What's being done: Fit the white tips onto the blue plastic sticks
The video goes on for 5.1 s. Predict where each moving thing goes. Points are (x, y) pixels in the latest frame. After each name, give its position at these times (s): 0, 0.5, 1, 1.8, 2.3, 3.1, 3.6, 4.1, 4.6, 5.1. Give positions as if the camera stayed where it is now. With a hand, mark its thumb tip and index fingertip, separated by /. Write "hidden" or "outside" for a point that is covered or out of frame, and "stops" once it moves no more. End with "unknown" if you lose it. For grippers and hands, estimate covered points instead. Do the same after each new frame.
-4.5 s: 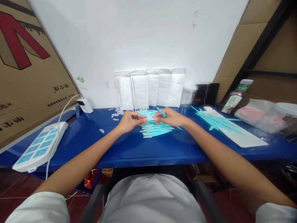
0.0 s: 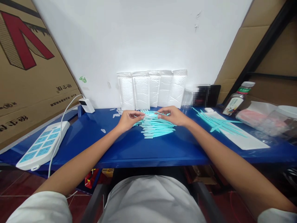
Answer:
blue plastic stick: (168, 115) (167, 115) (168, 114) (168, 114) (172, 112) (179, 110) (170, 109) (158, 113) stops
left hand: (146, 117)/(145, 115) (146, 117)/(145, 113) (146, 117)/(145, 113) (148, 120)/(147, 116) (148, 118)/(147, 115) (127, 115)/(124, 115) (132, 110)/(130, 111) (144, 116)/(144, 115) (146, 117)/(146, 117) (138, 112)/(137, 110)
right hand: (157, 116)/(155, 114) (157, 115)/(161, 120) (157, 117)/(155, 117) (156, 121)/(154, 119) (161, 107)/(159, 112) (173, 110)/(172, 112) (167, 109)/(164, 109) (159, 114)/(158, 114) (159, 115)/(157, 114) (157, 114)/(155, 113)

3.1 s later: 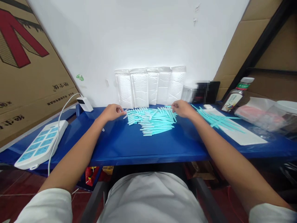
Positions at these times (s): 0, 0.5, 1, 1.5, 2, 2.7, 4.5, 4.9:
bunch of blue plastic sticks: (213, 119) (213, 119) (213, 119) (213, 119) (213, 119) (213, 119) (210, 115) (207, 110)
blue plastic stick: (178, 108) (169, 107) (157, 112) (156, 112) (157, 112) hidden hidden hidden
small white tip: (103, 129) (103, 129) (103, 129) (103, 129) (106, 126) (110, 122) hidden hidden
left hand: (126, 114)/(123, 114) (131, 109)/(129, 110) (143, 115)/(143, 114) (144, 115)/(145, 116) (137, 111)/(136, 109) (111, 123)/(109, 124) (125, 112)/(121, 116) (126, 112)/(122, 116)
right hand: (172, 108)/(172, 110) (166, 108)/(163, 107) (158, 113)/(157, 112) (158, 113)/(156, 113) (156, 112)/(154, 112) (171, 104)/(170, 105) (199, 112)/(201, 113) unknown

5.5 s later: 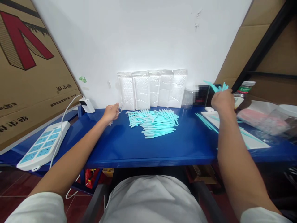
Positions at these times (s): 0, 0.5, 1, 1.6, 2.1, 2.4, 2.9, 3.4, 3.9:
bunch of blue plastic sticks: (204, 102) (199, 92) (174, 109) (171, 115) (173, 114) stops
handful of white tips: (115, 113) (115, 115) (119, 115) (122, 116) (115, 114) (116, 117) (115, 116) (114, 117) (114, 121)
left hand: (120, 104)/(116, 111) (121, 106)/(116, 111) (126, 106)/(120, 112) (129, 104)/(124, 112) (120, 104)/(119, 109) (126, 113)/(116, 117) (125, 112)/(123, 119) (123, 110)/(116, 118) (126, 128)/(123, 126)

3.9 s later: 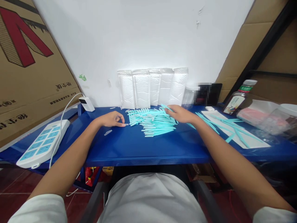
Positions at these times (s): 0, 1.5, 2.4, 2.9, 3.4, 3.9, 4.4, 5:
handful of white tips: (115, 120) hidden (108, 119) stops
small white tip: (126, 125) (134, 124) (139, 116) hidden hidden hidden hidden hidden
small white tip: (108, 133) (108, 133) (108, 133) (108, 133) (109, 132) (125, 127) hidden hidden
left hand: (126, 127)/(123, 125) (133, 127)/(131, 129) (140, 117)/(136, 123) (125, 108)/(126, 112) (107, 131)/(107, 128) (126, 125)/(121, 128) (127, 129)/(122, 128) (128, 129)/(123, 128)
right hand: (164, 109)/(169, 114) (162, 113)/(164, 118) (161, 112)/(163, 117) (165, 107)/(169, 112) stops

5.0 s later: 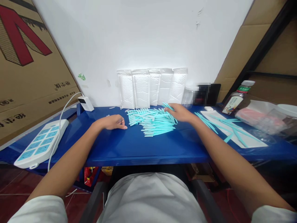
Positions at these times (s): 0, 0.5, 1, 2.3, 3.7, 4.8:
left hand: (127, 129)/(122, 128) (130, 111)/(129, 115) (132, 111)/(128, 114) (149, 106)/(145, 108) (139, 110)/(142, 109) (144, 109)/(144, 111)

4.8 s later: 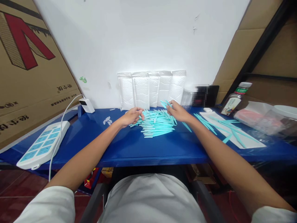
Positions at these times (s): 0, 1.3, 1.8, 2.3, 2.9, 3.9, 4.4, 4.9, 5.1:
bunch of blue plastic sticks: (174, 113) (172, 117) (172, 118) (170, 118) (177, 113) (174, 114) (172, 116) stops
blue plastic stick: hidden (162, 115) (161, 115) (159, 115) (155, 111) hidden hidden hidden hidden
left hand: (144, 111)/(144, 112) (145, 109)/(143, 113) (148, 111)/(145, 116) (152, 114)/(149, 119) (145, 109)/(144, 115) (144, 107)/(143, 113) (144, 106)/(141, 111) (151, 112)/(145, 115) (151, 113)/(146, 115)
right hand: (167, 106)/(170, 108) (159, 116)/(163, 119) (158, 117)/(163, 120) (155, 118)/(162, 122) (167, 108)/(169, 112) (163, 109)/(167, 116) (159, 114)/(164, 120) (159, 112)/(159, 120) (159, 113)/(161, 121)

